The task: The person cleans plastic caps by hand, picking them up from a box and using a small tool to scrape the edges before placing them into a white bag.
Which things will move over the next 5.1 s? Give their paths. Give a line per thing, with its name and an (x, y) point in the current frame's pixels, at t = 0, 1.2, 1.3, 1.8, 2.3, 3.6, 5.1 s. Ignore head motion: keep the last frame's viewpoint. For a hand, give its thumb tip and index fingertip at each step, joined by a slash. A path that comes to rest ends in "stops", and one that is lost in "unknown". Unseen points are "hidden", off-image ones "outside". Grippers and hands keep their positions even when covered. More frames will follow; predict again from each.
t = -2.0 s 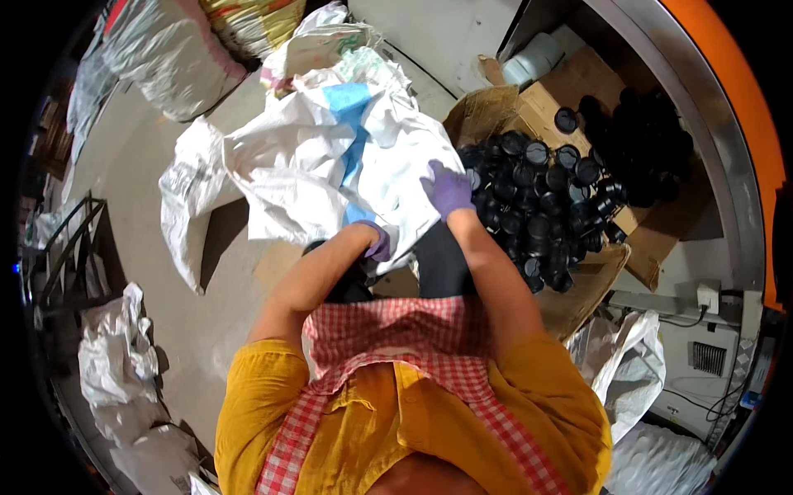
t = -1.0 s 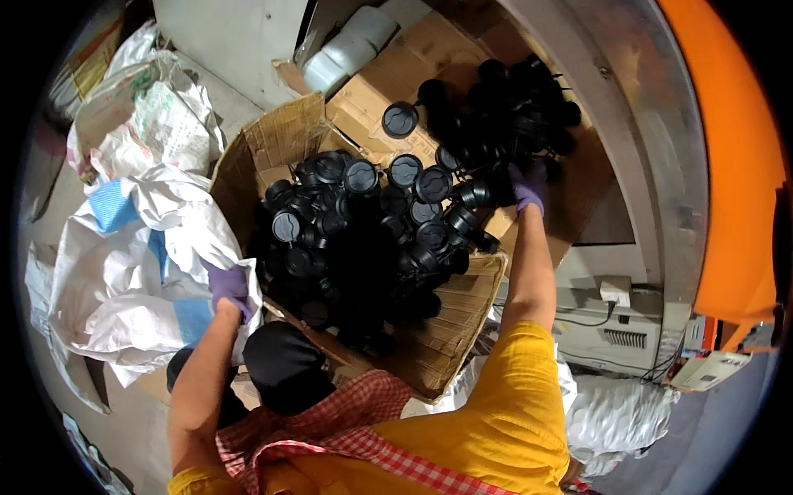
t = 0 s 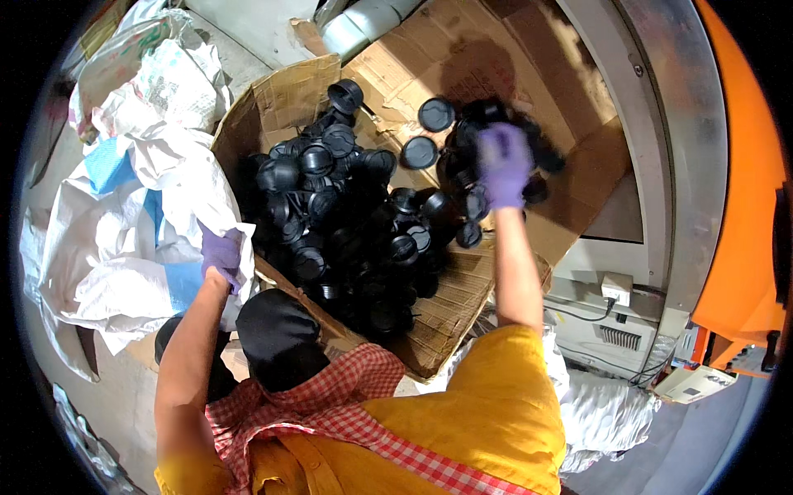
pair of black plastic caps: hidden hidden hidden hidden (420, 217) (349, 447) hidden
left hand: (235, 231)/(204, 214) (197, 306)/(186, 288) (200, 307)/(189, 293) (203, 316)/(197, 297) (209, 318)/(204, 297) (238, 449)/(260, 452) (257, 359)/(246, 319)
right hand: (477, 147)/(488, 138) (243, 273)/(235, 252) (217, 271)/(211, 250) (308, 234)/(315, 213) (383, 218)/(398, 211) (320, 469)/(315, 463) (384, 227)/(392, 219)

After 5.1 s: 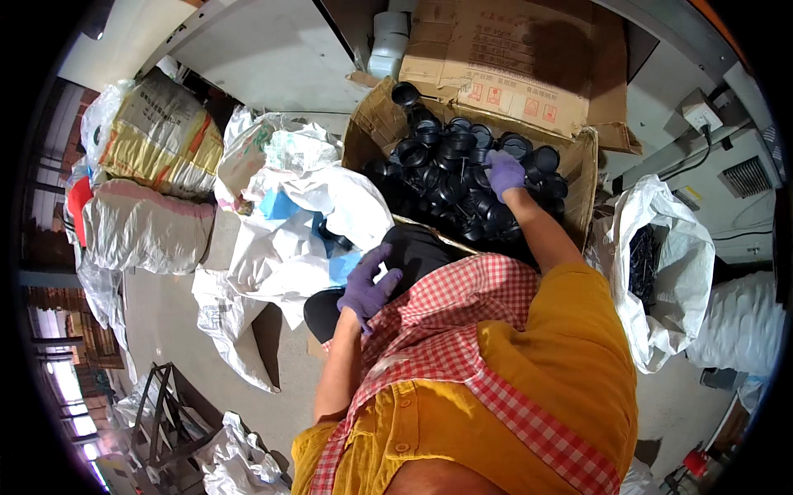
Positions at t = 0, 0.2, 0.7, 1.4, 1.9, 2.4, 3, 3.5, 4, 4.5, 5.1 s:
pair of black plastic caps: hidden hidden (477, 155) (375, 292) (401, 342) (374, 280) (325, 247) hidden hidden hidden hidden
pair of black plastic caps: hidden hidden hidden hidden hidden hidden hidden hidden (515, 150) (378, 214) (372, 307)
small thin dark tool: hidden hidden hidden (401, 261) (408, 302) (421, 218) hidden hidden hidden hidden (389, 259)
left hand: (397, 274)/(386, 249) (394, 291)/(386, 265) (390, 269)/(377, 246) (358, 291)/(345, 263) (366, 350)/(377, 337) (346, 299)/(335, 276) (337, 262)/(312, 231) (378, 279)/(368, 253) (383, 300)/(376, 278) (389, 236)/(373, 213) (362, 312)/(381, 282)
right hand: (484, 169)/(489, 161) (472, 170)/(479, 164) (486, 153)/(477, 146) (393, 283)/(379, 252) (418, 343)/(435, 347) (379, 238)/(376, 238) (476, 188)/(472, 177) (493, 171)/(495, 168) (505, 158)/(505, 153) (405, 251)/(402, 239) (388, 293)/(365, 235)

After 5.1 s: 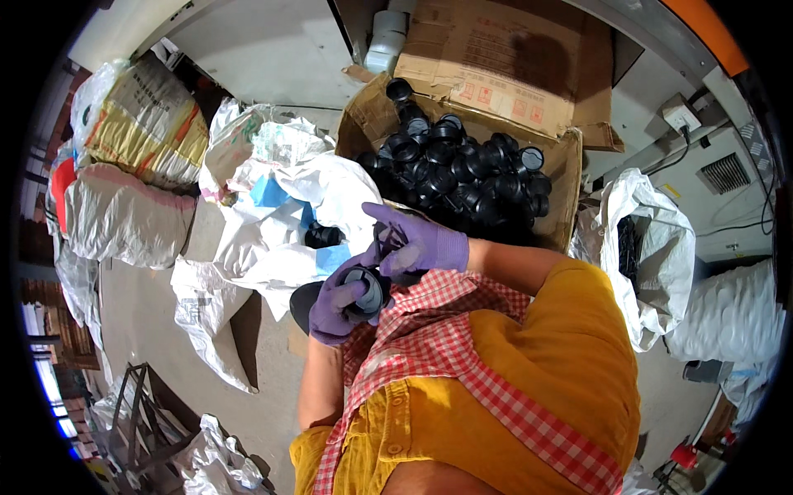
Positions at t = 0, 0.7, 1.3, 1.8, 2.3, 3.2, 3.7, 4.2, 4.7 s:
pair of black plastic caps: (369, 287) (402, 313) (373, 247) (414, 275) hidden hidden hidden hidden hidden
pair of black plastic caps: hidden hidden hidden hidden hidden (376, 273) (230, 288) (405, 264) (308, 231)
small thin dark tool: (387, 238) (403, 281) (409, 198) hidden hidden hidden hidden hidden hidden
left hand: (360, 291)/(378, 262) (363, 324)/(376, 313) (379, 272)/(365, 240) (403, 277)/(410, 254) (365, 258)/(347, 228) (368, 280)/(368, 250) (247, 293)/(241, 268) (394, 267)/(387, 234) (323, 255)/(293, 219)
right hand: (386, 271)/(363, 214) (429, 325)/(435, 326) (383, 210)/(375, 202) (450, 198)/(444, 190) (498, 162)/(499, 164) (399, 270)/(394, 257) (427, 253)/(427, 254) (387, 226)/(381, 220) (457, 185)/(459, 186)

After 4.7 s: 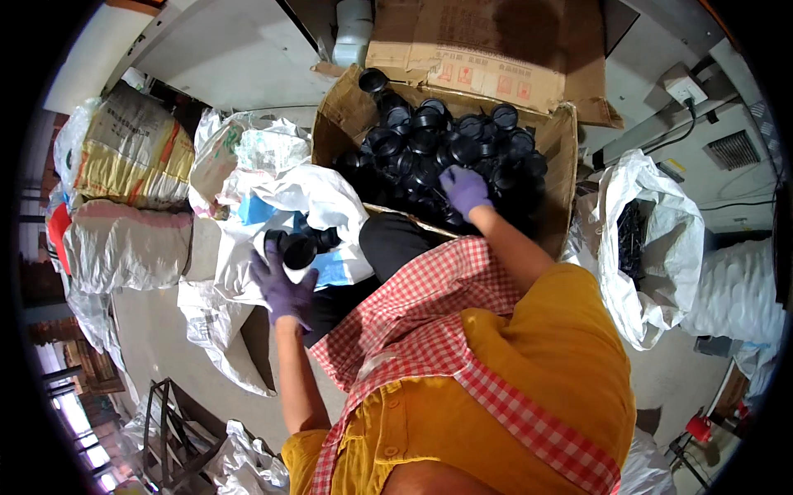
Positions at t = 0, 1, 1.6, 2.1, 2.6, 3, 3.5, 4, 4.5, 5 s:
pair of black plastic caps: hidden (468, 146) (379, 303) (368, 319) (367, 319) (389, 326) (356, 299) (381, 296) hidden hidden
pair of black plastic caps: hidden hidden hidden hidden hidden hidden hidden hidden (454, 192) (359, 262)
small thin dark tool: hidden hidden hidden hidden hidden (381, 299) (381, 241) (400, 234) (417, 227) (433, 221)
left hand: (310, 270)/(275, 239) (361, 266)/(352, 245) (373, 298)/(375, 279) (367, 308)/(366, 294) (363, 306)/(359, 296) (353, 332)/(357, 317) (313, 309)/(308, 282) (369, 298)/(366, 269) (371, 271)/(358, 243) (355, 263)/(354, 239)
right hand: (446, 176)/(449, 176) (463, 150)/(472, 150) (388, 265)/(362, 243) (385, 306)/(371, 295) (382, 306)/(361, 284) (396, 340)/(396, 334) (358, 264)/(356, 266) (414, 201)/(410, 194) (460, 216)/(460, 201) (415, 232)/(409, 213)

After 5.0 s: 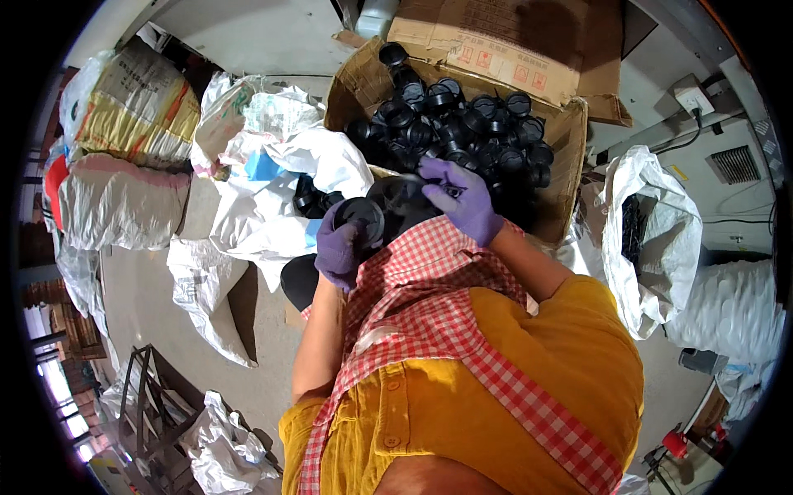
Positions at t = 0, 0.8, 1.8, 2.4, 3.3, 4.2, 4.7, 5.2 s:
pair of black plastic caps: (364, 223) (380, 331) (286, 312) (393, 256) hidden hidden hidden hidden
pair of black plastic caps: hidden hidden hidden hidden hidden (396, 206) (304, 276) (388, 237)
small thin dark tool: (444, 187) (408, 277) hidden hidden (646, 164) hidden hidden hidden
left hand: (359, 224)/(359, 201) (366, 322)/(368, 318) (286, 315)/(274, 282) (397, 271)/(408, 244) (311, 229)/(299, 215) (365, 209)/(366, 192) (303, 279)/(307, 256) (394, 256)/(394, 226)
right hand: (425, 196)/(421, 176) (411, 318)/(395, 311) (407, 251)/(402, 245) (412, 180)/(415, 177) (628, 156)/(634, 143) (434, 202)/(435, 196) (430, 278)/(424, 283) (400, 210)/(388, 196)

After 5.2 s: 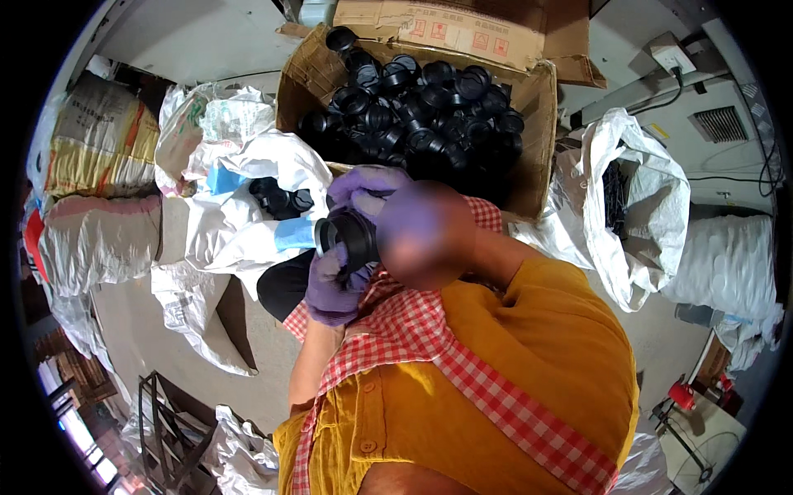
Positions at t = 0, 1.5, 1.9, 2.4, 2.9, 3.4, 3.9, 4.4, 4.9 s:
pair of black plastic caps: hidden (354, 232) (360, 289) (289, 292) (342, 237) (266, 220) hidden hidden hidden
pair of black plastic caps: hidden hidden hidden hidden hidden hidden (407, 159) (344, 249) (345, 311)
left hand: (360, 258)/(355, 227) (349, 256)/(351, 216) (352, 279)/(365, 249) (281, 289)/(283, 275) (338, 250)/(341, 220) (283, 237)/(250, 210) (320, 234)/(305, 210) (340, 248)/(338, 220) (302, 314)/(306, 299)
right hand: (357, 211)/(342, 197) (393, 216)/(375, 192) (388, 268)/(379, 255) (406, 289)/(402, 295) (342, 202)/(331, 200) (406, 139)/(406, 134) (417, 139)/(417, 135) (371, 237)/(356, 221) (391, 306)/(383, 308)

